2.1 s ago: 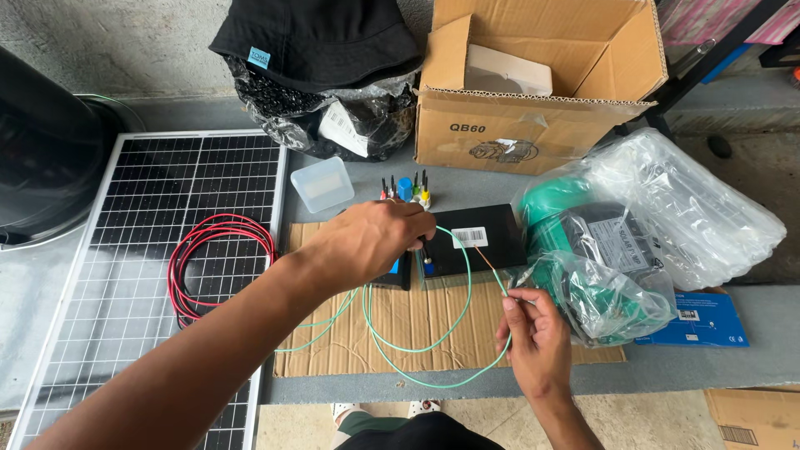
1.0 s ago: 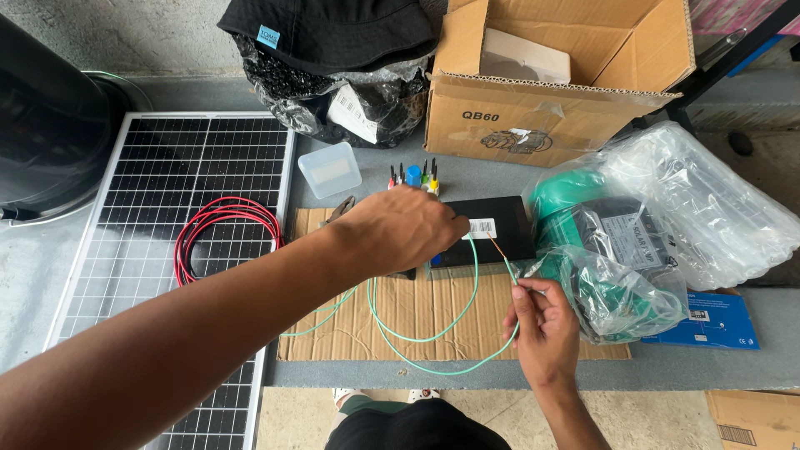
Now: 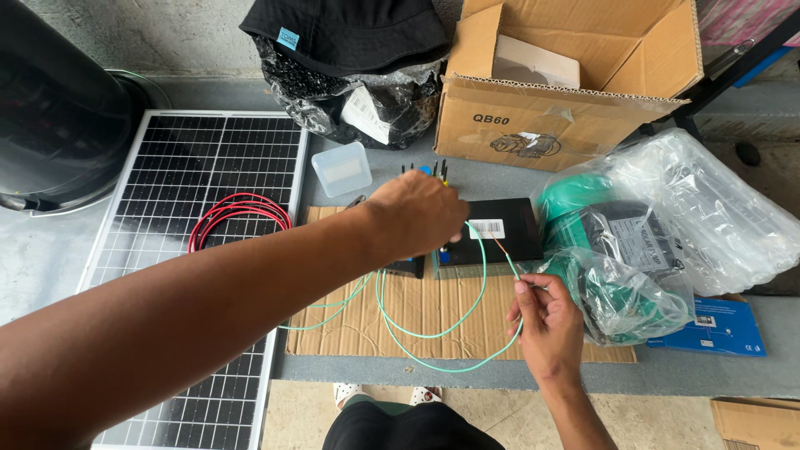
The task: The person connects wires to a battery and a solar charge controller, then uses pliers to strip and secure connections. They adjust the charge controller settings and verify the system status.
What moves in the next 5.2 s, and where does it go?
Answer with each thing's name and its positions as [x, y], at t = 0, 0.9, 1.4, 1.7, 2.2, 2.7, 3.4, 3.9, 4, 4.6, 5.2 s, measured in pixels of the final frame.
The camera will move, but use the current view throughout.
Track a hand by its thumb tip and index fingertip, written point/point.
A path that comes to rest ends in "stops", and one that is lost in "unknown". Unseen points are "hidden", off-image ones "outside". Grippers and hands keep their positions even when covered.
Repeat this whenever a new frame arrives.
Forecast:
small black screwdriver: hidden hidden hidden hidden [355, 350] [357, 331] [446, 237] [448, 236] [448, 236] [365, 330] [353, 345]
left hand: [449, 239]/[443, 220] [452, 230]/[449, 225] [450, 227]/[442, 231] [423, 214]/[413, 204] [344, 355]/[343, 342] [345, 335]/[344, 326] [451, 224]/[435, 218] [449, 221]/[433, 220] [449, 219]/[438, 216] [358, 317]/[364, 316] [354, 346]/[347, 337]
right hand: [516, 286]/[514, 284] [510, 279]/[510, 278] [507, 283]/[506, 280] [506, 285]/[505, 282] [509, 290]/[508, 288] [519, 295]/[517, 291] [521, 289]/[519, 288] [521, 286]/[518, 286] [521, 285]/[517, 285] [500, 273]/[498, 273] [500, 262]/[499, 261]

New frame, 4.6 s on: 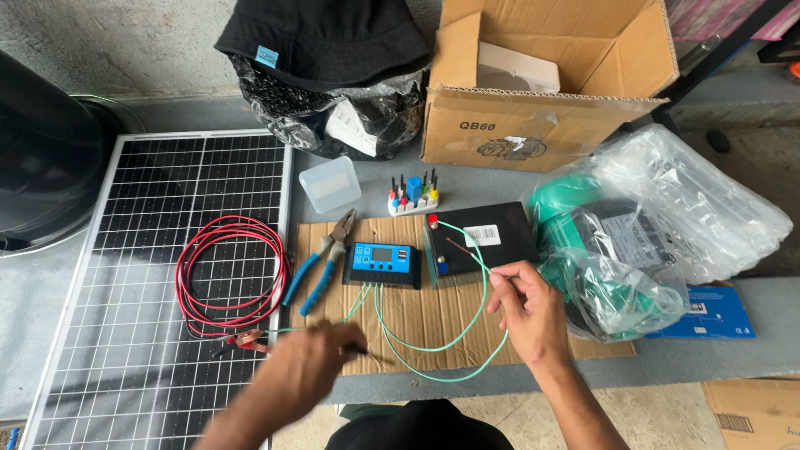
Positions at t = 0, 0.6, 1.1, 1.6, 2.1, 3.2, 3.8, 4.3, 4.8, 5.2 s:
small black screwdriver: [365, 354] [358, 369] [373, 335] stops
blue-handled pliers: [325, 256] [325, 256] [316, 247] [321, 252] [329, 254] [344, 232] [346, 243] [364, 226] [383, 225] [387, 232]
left hand: [356, 340]/[362, 337] [354, 368]/[345, 359] [328, 284]/[304, 245] [325, 274]/[311, 272] [333, 290]/[326, 283] [315, 260]/[340, 264] [313, 253]/[343, 246] [348, 238]/[353, 234] [349, 233]/[350, 228] [343, 242]/[346, 234]

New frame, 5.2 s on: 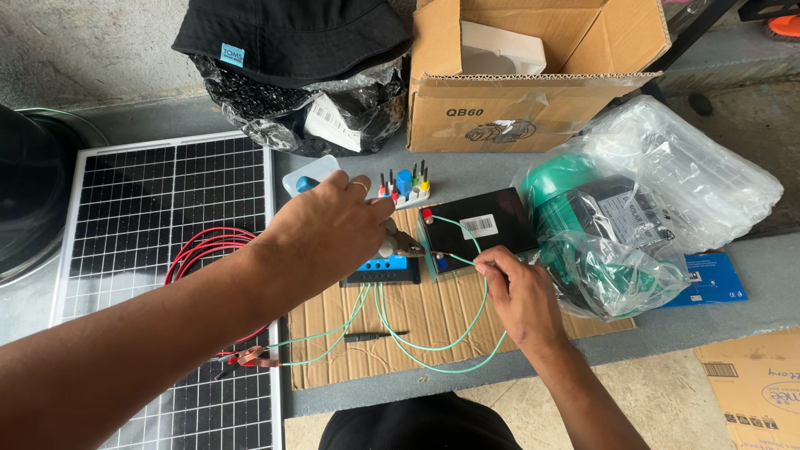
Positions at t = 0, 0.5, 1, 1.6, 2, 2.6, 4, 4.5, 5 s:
blue-handled pliers: [389, 240] [411, 252] [447, 252] [494, 259] [486, 250] [449, 230] [289, 272] [301, 252] [314, 255]
left hand: [337, 247]/[339, 237] [348, 266]/[348, 252] [367, 277]/[375, 253] [382, 279]/[388, 268] [387, 260]/[394, 248] [390, 248]/[379, 245] [282, 330]/[272, 300] [314, 283]/[299, 269] [350, 350]/[344, 340]
right hand: [480, 266]/[479, 264] [479, 265]/[480, 264] [478, 273]/[479, 271] [465, 283]/[468, 283] [460, 286]/[459, 282] [459, 285]/[459, 280] [478, 290]/[495, 274] [496, 303]/[508, 286] [499, 325]/[507, 311]

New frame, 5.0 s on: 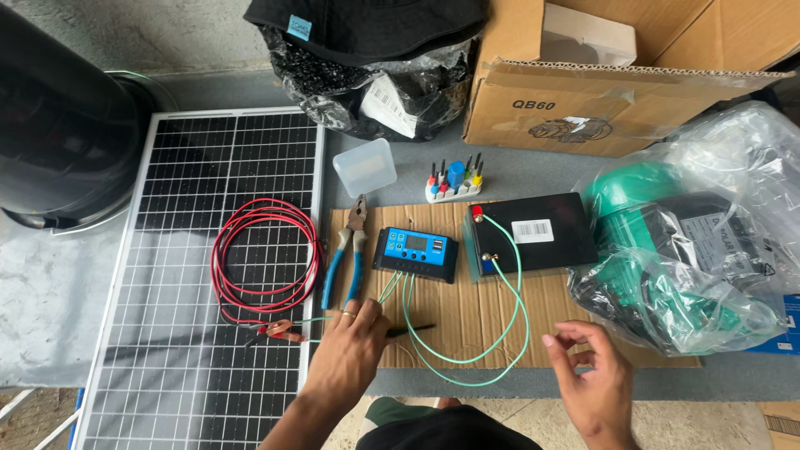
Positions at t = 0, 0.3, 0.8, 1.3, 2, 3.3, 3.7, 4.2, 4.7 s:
small black screwdriver: [402, 330] [389, 273] [491, 250] [497, 252] [495, 257] hidden hidden hidden hidden
light green wire with stripped end: [478, 385] [478, 385] [478, 385] [478, 385] [478, 385] [487, 396] [489, 398] stops
left hand: [386, 338]/[381, 327] [372, 280]/[374, 273] [501, 233]/[476, 226] [509, 236]/[482, 228] [502, 245]/[479, 230] [479, 265]/[462, 258] [486, 263]/[465, 250] [485, 253]/[478, 249] [477, 257]/[484, 243]
right hand: [549, 339]/[560, 325] [544, 331]/[552, 322] [545, 308]/[550, 304] [548, 220]/[553, 219] [559, 206]/[564, 206] [509, 309]/[513, 322] [520, 302]/[516, 331] [522, 302]/[521, 330] [521, 302]/[522, 330]

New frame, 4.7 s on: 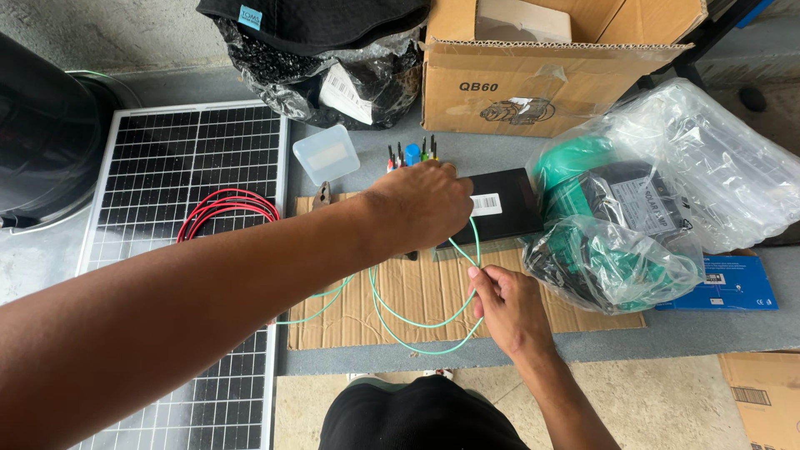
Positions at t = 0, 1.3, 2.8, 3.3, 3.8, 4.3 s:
small black screwdriver: hidden [373, 272] [331, 256] stops
blue-handled pliers: [322, 198] [322, 198] [228, 196] [58, 288] [13, 286] [13, 286]
blue solar charge controller: [409, 255] [409, 255] [409, 255] [409, 255] [409, 255] [391, 234]
light green wire with stripped end: [440, 352] [367, 319] stops
left hand: [425, 227]/[432, 215] [381, 294]/[385, 282] [292, 246]/[258, 219] [93, 301]/[52, 306] [305, 250]/[305, 207] [333, 248]/[337, 197]
right hand: [471, 269]/[475, 297] [414, 331]/[439, 339] [350, 280]/[370, 278] [340, 183]/[347, 177] [350, 180]/[352, 171] [376, 191]/[375, 177]

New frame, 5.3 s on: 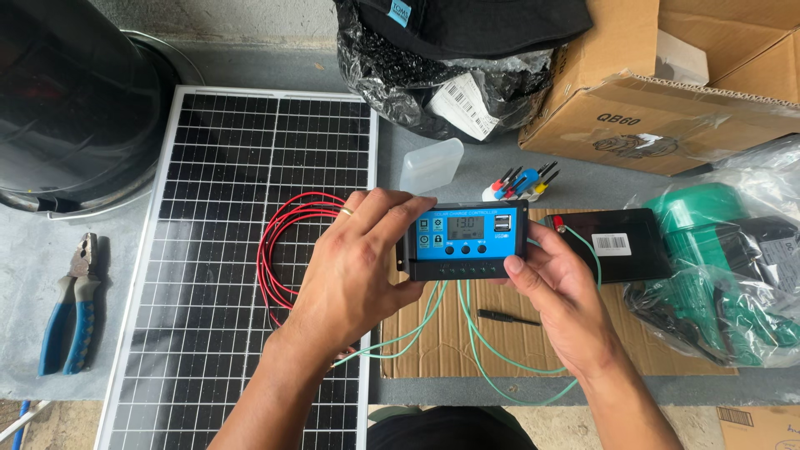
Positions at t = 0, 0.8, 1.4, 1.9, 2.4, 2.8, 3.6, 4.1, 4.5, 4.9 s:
blue solar charge controller: [462, 239] [458, 230] [455, 229] [457, 227] [453, 225] [447, 227] stops
left hand: [417, 286]/[429, 200] [406, 277]/[423, 190] [407, 274]/[420, 190] [413, 274]/[401, 174] [430, 242]/[402, 177] stops
right hand: [510, 260]/[502, 225] [501, 247]/[495, 210] [500, 247]/[494, 211] [505, 243]/[496, 208] [501, 242]/[497, 205] [492, 244]/[492, 207] stops

